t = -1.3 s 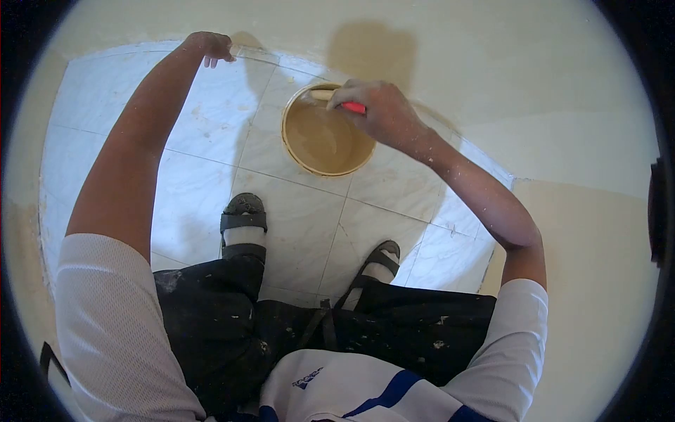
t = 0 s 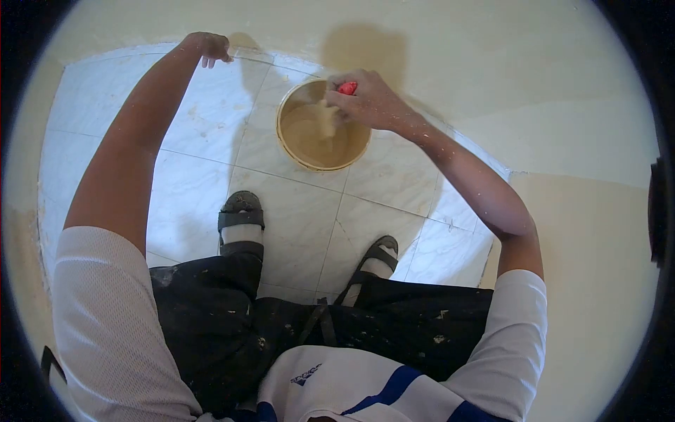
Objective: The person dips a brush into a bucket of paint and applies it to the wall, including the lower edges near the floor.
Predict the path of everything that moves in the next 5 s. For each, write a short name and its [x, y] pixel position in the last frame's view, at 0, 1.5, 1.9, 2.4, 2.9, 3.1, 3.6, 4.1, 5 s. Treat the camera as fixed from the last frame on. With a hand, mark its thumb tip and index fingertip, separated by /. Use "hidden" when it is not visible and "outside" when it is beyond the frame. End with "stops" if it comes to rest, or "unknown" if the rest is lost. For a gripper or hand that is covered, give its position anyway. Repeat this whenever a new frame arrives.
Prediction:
paintbrush with red-tipped handle: [331, 110] [367, 95] [372, 90] [391, 89] [463, 86] [502, 111] [490, 157] [469, 153] [483, 142]
left hand: [228, 60]/[217, 58] [235, 63]/[226, 60] [236, 65]/[230, 61] [256, 83]/[271, 75] [261, 72]/[273, 65] [244, 71]/[256, 64] [245, 86]/[250, 78] [245, 84]/[237, 81] [250, 97]/[246, 93]
right hand: [332, 99]/[341, 106] [418, 59]/[399, 74] [421, 60]/[404, 76] [440, 61]/[423, 77] [507, 84]/[497, 86] [529, 128]/[524, 126] [495, 184]/[493, 175] [469, 166]/[471, 164] [483, 151]/[483, 150]

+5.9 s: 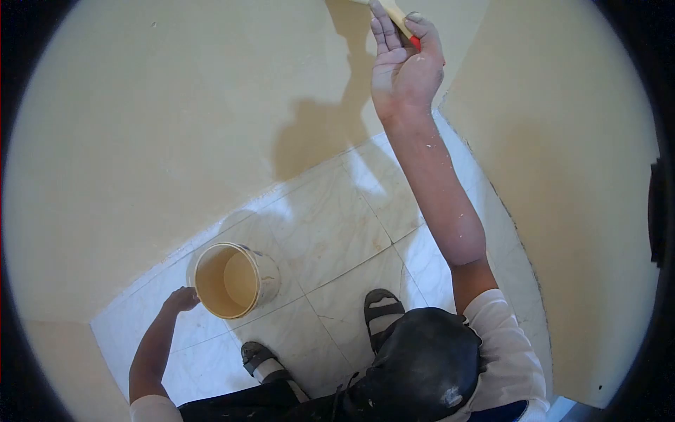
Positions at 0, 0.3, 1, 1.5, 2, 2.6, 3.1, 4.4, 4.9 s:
paintbrush with red-tipped handle: [392, 13] [352, 85] [354, 146] outside hidden outside hidden hidden [321, 84]
left hand: [201, 299]/[198, 296] [190, 301]/[183, 302] [189, 300]/[182, 302] [195, 296]/[188, 299] [198, 291]/[189, 292] [201, 295]/[192, 297] [200, 293]/[192, 297] [204, 290]/[198, 292] [198, 296]/[191, 296]
right hand: [418, 17]/[412, 20] [375, 104]/[373, 111] [368, 150]/[364, 147] outside unknown

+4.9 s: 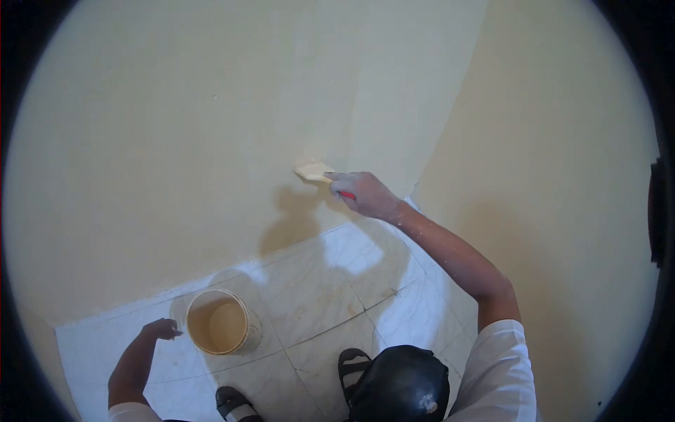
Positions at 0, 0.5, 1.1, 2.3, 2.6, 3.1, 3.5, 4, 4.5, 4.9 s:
paintbrush with red-tipped handle: [321, 175] outside [347, 132] [341, 229] [348, 234] [341, 225] [359, 166] [346, 233] [345, 221] [359, 196]
right hand: [340, 195]/[337, 193] outside [370, 162]/[371, 162] [352, 243]/[350, 240] [358, 236]/[357, 235] [353, 223]/[347, 222] [380, 176]/[374, 173] [359, 236]/[354, 237] [356, 221]/[352, 220] [381, 208]/[376, 209]

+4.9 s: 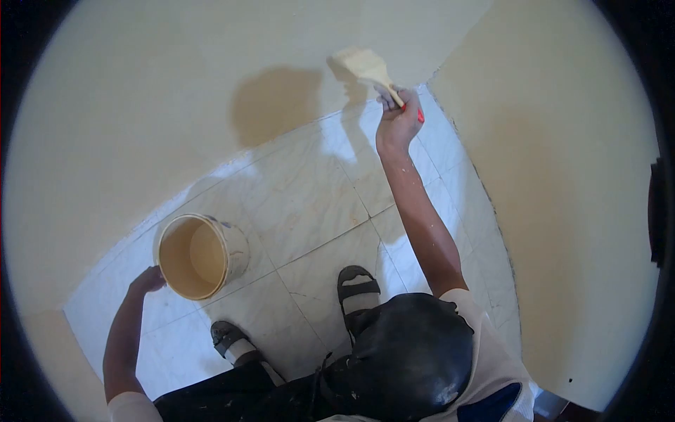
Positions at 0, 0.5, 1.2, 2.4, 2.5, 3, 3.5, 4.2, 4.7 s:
paintbrush with red-tipped handle: [373, 72] [340, 102] hidden hidden [134, 364] hidden hidden hidden hidden
right hand: [406, 92]/[399, 92] [360, 101]/[352, 102] unknown

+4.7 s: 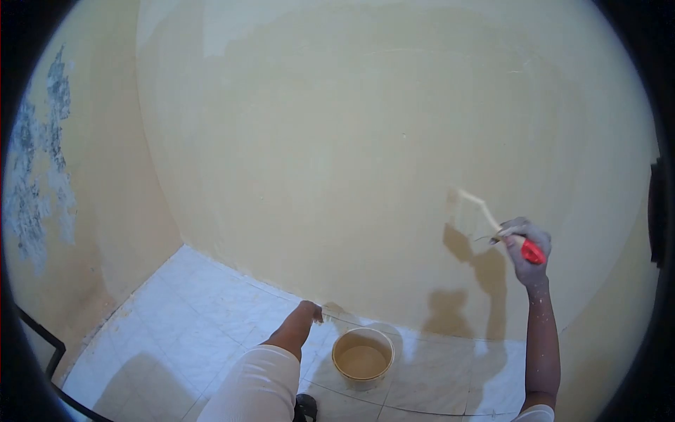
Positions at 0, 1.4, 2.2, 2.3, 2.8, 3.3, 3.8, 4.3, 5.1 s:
paintbrush with red-tipped handle: [486, 218] [396, 309] [373, 347] [373, 348] [372, 348] [376, 335] [378, 328] [382, 325] [390, 330]
left hand: [323, 322]/[317, 317] [317, 307]/[310, 306] [323, 309]/[318, 310] [322, 309]/[317, 310] [326, 309]/[319, 308] [321, 307]/[315, 305] [324, 308]/[317, 306] [315, 308]/[308, 308] [301, 270]/[297, 278]
right hand: [505, 236]/[505, 234] [407, 312]/[406, 309] [367, 352]/[373, 346] [367, 352]/[374, 346] [368, 352]/[373, 346] [373, 336]/[376, 334] [375, 327]/[378, 326] [382, 327]/[385, 324] [395, 331]/[395, 329]

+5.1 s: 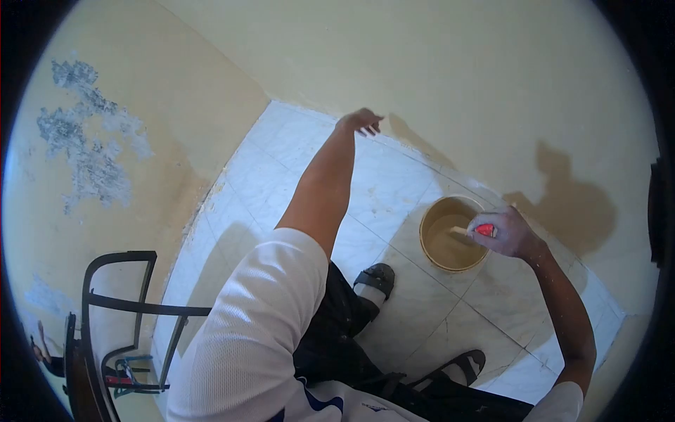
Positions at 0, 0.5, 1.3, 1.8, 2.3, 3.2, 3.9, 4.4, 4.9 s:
paintbrush with red-tipped handle: [469, 232] [466, 231] [457, 238] [458, 241] [460, 246] [458, 249] [458, 251] [470, 252] [470, 246]
left hand: [383, 118]/[379, 128] [373, 125]/[366, 131] [387, 123]/[379, 128] [390, 124]/[385, 127] [391, 123]/[386, 128] [393, 123]/[388, 129] [395, 123]/[390, 129] [428, 150]/[411, 147] outside
right hand: [474, 236]/[477, 231] [469, 229]/[473, 226] [461, 232]/[465, 231] [460, 241]/[465, 238] [461, 246]/[465, 242] [457, 251]/[462, 246] [457, 251]/[463, 248] [467, 253]/[472, 248] [467, 250]/[472, 244]

